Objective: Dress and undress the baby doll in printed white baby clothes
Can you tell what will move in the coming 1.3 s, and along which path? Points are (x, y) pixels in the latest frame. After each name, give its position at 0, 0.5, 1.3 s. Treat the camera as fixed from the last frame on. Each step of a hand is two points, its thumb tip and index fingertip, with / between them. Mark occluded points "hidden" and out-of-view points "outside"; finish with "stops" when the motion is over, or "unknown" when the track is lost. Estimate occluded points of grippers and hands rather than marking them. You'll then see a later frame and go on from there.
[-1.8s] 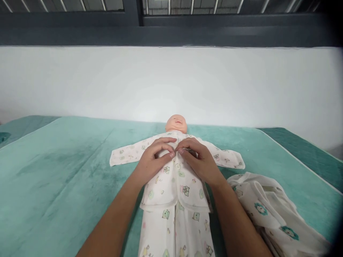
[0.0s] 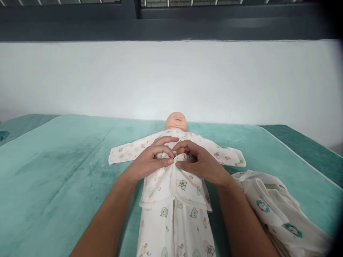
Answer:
white baby shirt with pale green print: (175, 173) (176, 174) (176, 165)
left hand: (175, 160)/(175, 163) (176, 158)/(171, 162) (136, 154)/(138, 148)
right hand: (179, 162)/(174, 151) (181, 155)/(175, 150) (208, 148)/(210, 150)

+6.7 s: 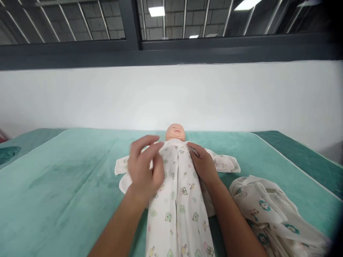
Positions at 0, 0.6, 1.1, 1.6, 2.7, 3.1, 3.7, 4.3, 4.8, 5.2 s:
baby doll: (175, 157) (175, 157) (175, 157) (176, 159) (171, 159) (171, 159) (171, 159) (170, 161) (158, 160) (158, 161)
white baby shirt with pale green print: (206, 171) (143, 176) (144, 177) (145, 178) (143, 178) (201, 174) (206, 175) (206, 176) (201, 174) (200, 175)
right hand: (193, 152)/(187, 144) (185, 147)/(179, 141) (151, 159)/(153, 153) (163, 146)/(159, 143) (165, 144)/(162, 142) (190, 151)/(192, 144) (207, 152)/(203, 148) (202, 148)/(200, 154) (208, 147)/(206, 149) (212, 152)/(212, 147)

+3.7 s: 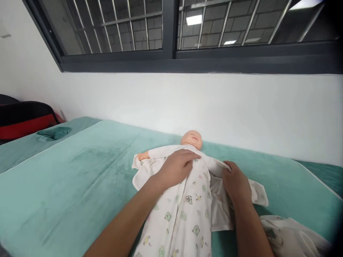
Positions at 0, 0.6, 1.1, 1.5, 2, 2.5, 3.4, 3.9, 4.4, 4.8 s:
baby doll: (185, 168) (183, 166) (171, 163) (171, 163) (179, 165) stops
white baby shirt with pale green print: (221, 193) (220, 194) (215, 190) (214, 192) (213, 193) (217, 189) stops
white baby pants with pale green print: (180, 214) (180, 214) (180, 214) (180, 214) (180, 214) (170, 198) (169, 212) (169, 232) outside outside
left hand: (189, 160)/(200, 157) (212, 171)/(213, 168) (194, 153)/(200, 150) (199, 156)/(200, 151) (171, 147)/(174, 146) (179, 162)/(172, 157) (156, 195)/(155, 184) (161, 189)/(159, 186) (158, 215)/(155, 198) (156, 207)/(151, 200)
right hand: (226, 168)/(223, 162) (221, 163)/(218, 168) (229, 163)/(226, 164) (233, 169)/(233, 164) (225, 157)/(222, 155) (188, 162)/(191, 160) (195, 197)/(195, 189) (190, 191)/(196, 192) (185, 221)/(192, 214) (188, 218)/(194, 218)

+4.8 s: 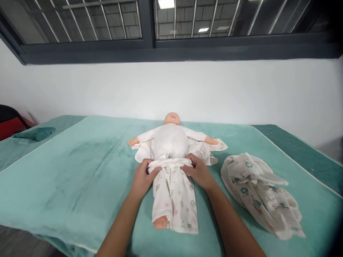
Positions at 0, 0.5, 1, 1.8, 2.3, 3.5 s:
white baby pants with pale green print: (174, 193) (172, 196) (172, 200) outside hidden hidden
left hand: (158, 167)/(153, 165) (156, 189)/(151, 190) (165, 237)/(166, 189) unknown
right hand: (181, 166)/(186, 166) (187, 193)/(188, 185) (177, 232)/(182, 199) unknown

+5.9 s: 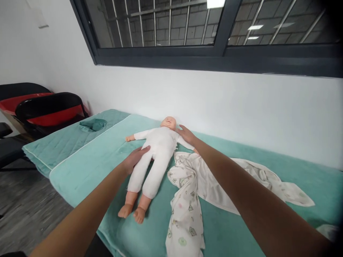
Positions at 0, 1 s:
white baby shirt with pale green print: (236, 182) (275, 215)
white baby pants with pale green print: (185, 207) (194, 207)
left hand: (149, 147)/(149, 150) (217, 199)/(216, 197)

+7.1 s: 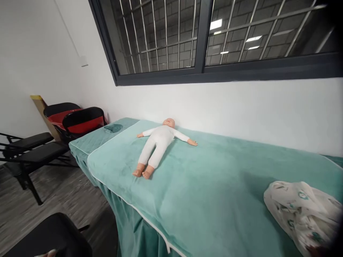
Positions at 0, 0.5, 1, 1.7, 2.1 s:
white baby garment with teal lion print: (300, 211) (300, 211) (301, 206) (303, 201) (257, 195)
white baby garment with small teal print: (316, 236) hidden hidden (223, 196) hidden

